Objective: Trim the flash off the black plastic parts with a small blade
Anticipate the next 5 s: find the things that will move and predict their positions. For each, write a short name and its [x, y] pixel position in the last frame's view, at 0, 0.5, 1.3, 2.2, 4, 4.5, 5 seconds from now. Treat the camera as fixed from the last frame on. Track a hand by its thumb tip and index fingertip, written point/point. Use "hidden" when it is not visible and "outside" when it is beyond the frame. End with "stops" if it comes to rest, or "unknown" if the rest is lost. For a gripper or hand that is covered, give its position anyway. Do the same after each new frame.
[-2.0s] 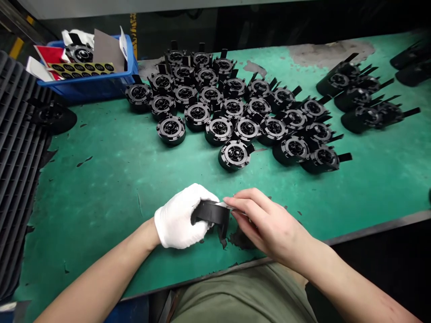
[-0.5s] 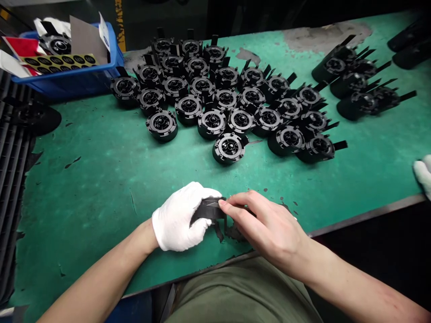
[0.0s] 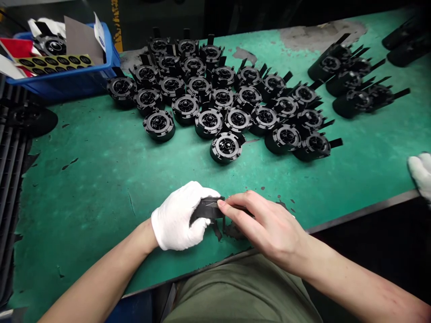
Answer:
small metal trimming blade: [224, 204] [224, 204] [226, 206] [239, 229] hidden hidden [214, 187]
round black plastic part: [209, 212] [211, 209] [212, 209] [214, 209] outside outside hidden
left hand: [206, 217]/[218, 203] [204, 202]/[218, 197] [207, 199]/[218, 203] [217, 202]/[213, 210] outside unknown
right hand: [235, 214]/[221, 207] [236, 212]/[220, 205] [240, 216]/[220, 207] [232, 239]/[213, 226] unknown

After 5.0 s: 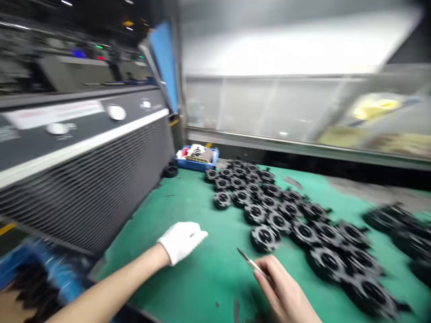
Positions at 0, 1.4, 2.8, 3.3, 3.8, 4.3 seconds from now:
small metal trimming blade: [252, 264] [279, 294] [262, 292] [263, 289] [263, 291] [268, 285]
round black plastic part: [370, 297] [256, 289] [250, 287] stops
left hand: [208, 234]/[201, 242] [256, 318]/[256, 264] [254, 319]/[262, 264] [254, 317]/[260, 263] [255, 316]/[261, 264] [253, 317]/[262, 257]
right hand: [265, 279]/[260, 279] [281, 304]/[272, 285] [275, 310]/[269, 297] [275, 308]/[269, 295] [275, 308]/[267, 295] [282, 303]/[272, 291]

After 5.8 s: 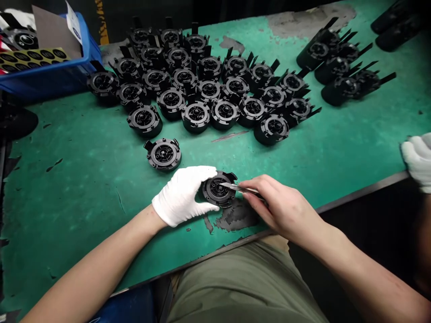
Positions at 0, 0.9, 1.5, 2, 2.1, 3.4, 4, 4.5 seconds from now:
small metal trimming blade: [237, 188] [242, 187] [233, 189] [223, 189] [223, 189] [225, 186] [224, 188] [228, 193]
round black plastic part: [219, 189] [217, 191] [214, 199] [213, 199] [213, 199] [209, 189] stops
left hand: [222, 209]/[221, 175] [223, 223]/[214, 186] [222, 228]/[222, 178] [221, 223]/[223, 180] [221, 223]/[223, 181] [227, 223]/[213, 175] stops
right hand: [247, 198]/[240, 187] [254, 195]/[246, 187] [243, 189]/[236, 183] [236, 184]/[227, 183] [235, 183]/[226, 182] [234, 192]/[231, 185] [233, 193]/[230, 186] [237, 196]/[231, 191]

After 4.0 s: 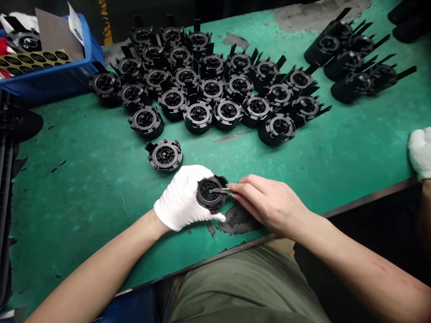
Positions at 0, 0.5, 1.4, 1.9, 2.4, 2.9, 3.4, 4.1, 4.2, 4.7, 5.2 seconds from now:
small metal trimming blade: [227, 190] [230, 196] [234, 184] [229, 193] [230, 217] [229, 192] [226, 186] [229, 185] [227, 185] [234, 191] [222, 192]
left hand: [230, 227]/[216, 178] [229, 230]/[217, 179] [208, 193]/[214, 183] [214, 214]/[218, 179] [222, 220]/[217, 178] [219, 202]/[210, 173] [217, 196]/[209, 173] [215, 197]/[210, 174] [214, 197]/[209, 175] stops
right hand: [236, 196]/[233, 189] [240, 199]/[234, 194] [236, 191]/[231, 180] [237, 200]/[228, 192] [247, 222]/[234, 209] [238, 203]/[233, 191] [235, 196]/[230, 189] [237, 195]/[231, 188] [237, 195]/[232, 189] [235, 193]/[226, 183] [226, 189]/[218, 186]

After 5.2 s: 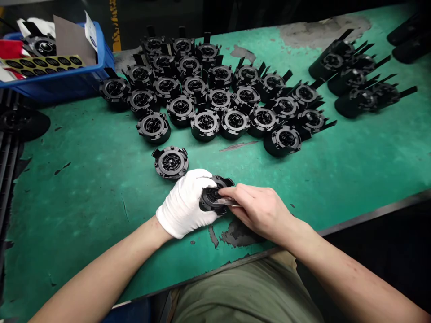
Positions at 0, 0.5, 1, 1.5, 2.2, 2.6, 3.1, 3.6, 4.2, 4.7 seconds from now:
right hand: [232, 200]/[223, 196] [229, 198]/[221, 195] [227, 202]/[230, 202] [242, 206]/[237, 198] [242, 208]/[237, 200] [241, 207]/[235, 201] [241, 205]/[234, 201] [232, 214]/[223, 199] [232, 207]/[222, 197] [232, 209]/[223, 196]

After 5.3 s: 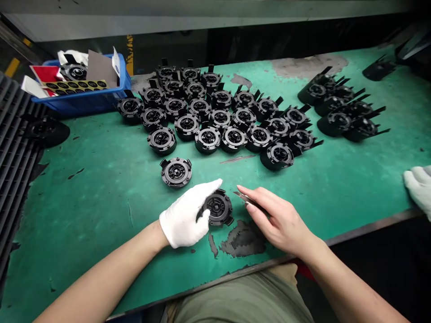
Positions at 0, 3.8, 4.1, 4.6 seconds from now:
small metal trimming blade: [248, 200] [244, 199] [247, 200] [235, 203]
left hand: [207, 211]/[219, 182] [229, 229]/[224, 184] [218, 226]/[220, 185] [225, 235]/[219, 187]
right hand: [252, 207]/[238, 189] [262, 209]/[247, 200] [259, 208]/[249, 198] [248, 207]/[238, 196]

